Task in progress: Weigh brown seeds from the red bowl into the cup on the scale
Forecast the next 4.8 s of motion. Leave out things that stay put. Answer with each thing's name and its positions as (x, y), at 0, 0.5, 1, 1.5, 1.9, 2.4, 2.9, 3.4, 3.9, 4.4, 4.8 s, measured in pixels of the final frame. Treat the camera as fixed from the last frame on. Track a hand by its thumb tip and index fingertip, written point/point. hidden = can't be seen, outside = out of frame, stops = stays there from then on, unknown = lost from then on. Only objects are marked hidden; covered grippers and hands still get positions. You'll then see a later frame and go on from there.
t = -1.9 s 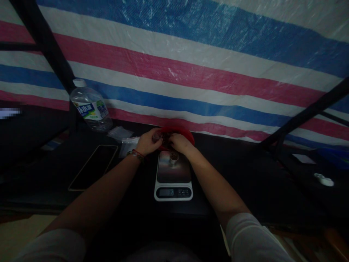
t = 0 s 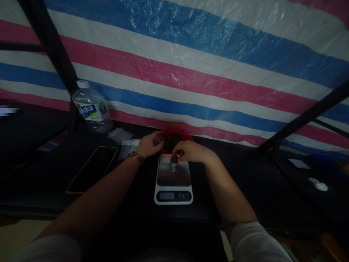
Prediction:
small clear plastic cup: (174, 162) (174, 162) (174, 162) (174, 162) (174, 162) (174, 162) (178, 144) (177, 139) (173, 139) (176, 149) (174, 159)
small clear zip bag: (158, 140) (158, 140) (164, 142) (169, 149) (170, 147) (157, 137) (158, 138) (165, 142) (165, 142) (156, 138) (156, 139)
left hand: (163, 143)/(163, 132) (163, 143)/(163, 132) (168, 148)/(169, 133) (174, 153)/(175, 135) (173, 152)/(175, 134) (164, 139)/(161, 134) (165, 141)/(163, 136) (171, 148)/(170, 141) (170, 147)/(169, 141) (163, 139)/(160, 135) (163, 139)/(160, 136)
right hand: (178, 160)/(172, 159) (179, 159)/(173, 159) (172, 145)/(168, 148) (170, 145)/(169, 150) (169, 150)/(169, 147) (180, 168)/(168, 152) (178, 150)/(173, 142) (172, 147)/(171, 134) (171, 143)/(166, 137) (176, 156)/(170, 150) (188, 162)/(183, 156)

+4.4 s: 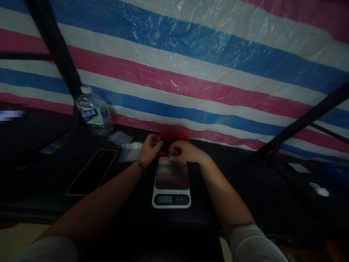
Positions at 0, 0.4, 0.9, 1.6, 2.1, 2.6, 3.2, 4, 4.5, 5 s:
small clear plastic cup: (174, 152) (172, 163) stops
small clear zip bag: (155, 141) (155, 142) (159, 143) (168, 140) (168, 143) (169, 147) (169, 148) (168, 149) (171, 146) (224, 184)
left hand: (162, 142)/(159, 138) (162, 142)/(159, 139) (165, 145)/(161, 140) (169, 149)/(162, 133) (169, 148)/(167, 137) (167, 145)/(166, 143) (163, 143)/(163, 143) (166, 147)/(167, 146) (166, 142)/(167, 142) (133, 145)/(132, 147)
right hand: (174, 159)/(168, 153) (186, 165)/(181, 159) (179, 147)/(175, 147) (174, 138)/(171, 137) (171, 140)/(171, 138) (172, 142)/(171, 142) (172, 142)/(172, 142) (168, 146)/(167, 147) (176, 140)/(176, 143) (227, 173)/(225, 176)

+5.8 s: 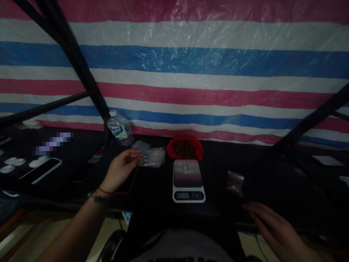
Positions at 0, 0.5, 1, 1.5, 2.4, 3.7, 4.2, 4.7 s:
small clear zip bag: (140, 151) (183, 148) (183, 137) (181, 139) (180, 146) hidden hidden hidden
left hand: (143, 158)/(141, 154) (182, 151)/(179, 145) (186, 139)/(183, 136) (178, 142)/(175, 140) (182, 153)/(181, 141) (186, 174)/(188, 160) (177, 156)/(175, 156) (177, 154)/(176, 152)
right hand: (253, 216)/(241, 207) (182, 160)/(179, 144) (187, 140)/(184, 137) (185, 138)/(184, 139) (186, 144)/(182, 144) (198, 154)/(201, 147) (199, 149)/(194, 143) (207, 150)/(204, 154)

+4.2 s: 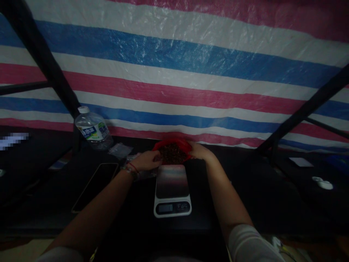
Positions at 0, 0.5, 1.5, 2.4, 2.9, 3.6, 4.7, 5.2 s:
left hand: (161, 162)/(159, 161) (160, 159)/(160, 157) (165, 155)/(167, 147) (168, 156)/(169, 148) (166, 154)/(165, 146) (168, 156)/(170, 150) stops
right hand: (185, 153)/(181, 147) (193, 155)/(190, 158) (170, 153)/(168, 154) (171, 150)/(165, 147) (171, 158)/(168, 150) (168, 149)/(165, 147) stops

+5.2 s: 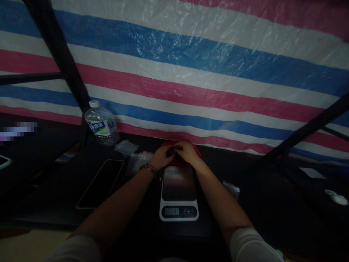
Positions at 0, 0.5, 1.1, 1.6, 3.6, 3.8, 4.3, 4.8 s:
small clear plastic cup: (171, 151) (171, 151) (171, 151) (172, 151) (181, 177) stops
small clear zip bag: hidden hidden hidden hidden (156, 173) (157, 172) (169, 152) (174, 156)
left hand: (174, 156)/(175, 148) (173, 156)/(175, 144) (174, 157)/(174, 143) (173, 156)/(175, 144) (159, 181)/(164, 164) (159, 181)/(164, 164) (172, 159)/(173, 144) (179, 162)/(181, 145)
right hand: (176, 150)/(173, 149) (178, 147)/(173, 147) (176, 147)/(173, 150) (178, 147)/(174, 148) (185, 144)/(179, 143) (183, 147)/(177, 147) (176, 154)/(171, 157) (176, 157)/(173, 156)

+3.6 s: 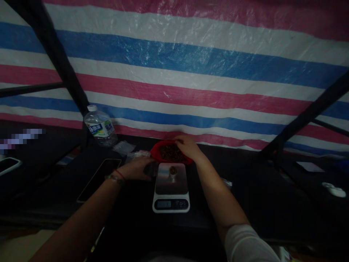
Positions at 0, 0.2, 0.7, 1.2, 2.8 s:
small clear zip bag: (151, 170) (152, 169) (162, 150) (167, 153) (160, 158)
left hand: (152, 177)/(158, 162) (153, 178)/(158, 162) (164, 156)/(165, 142) (171, 158)/(173, 143) (163, 164)/(166, 153)
right hand: (177, 142)/(171, 141) (175, 144)/(169, 144) (168, 151)/(163, 154) (168, 154)/(166, 154) (182, 169)/(170, 161)

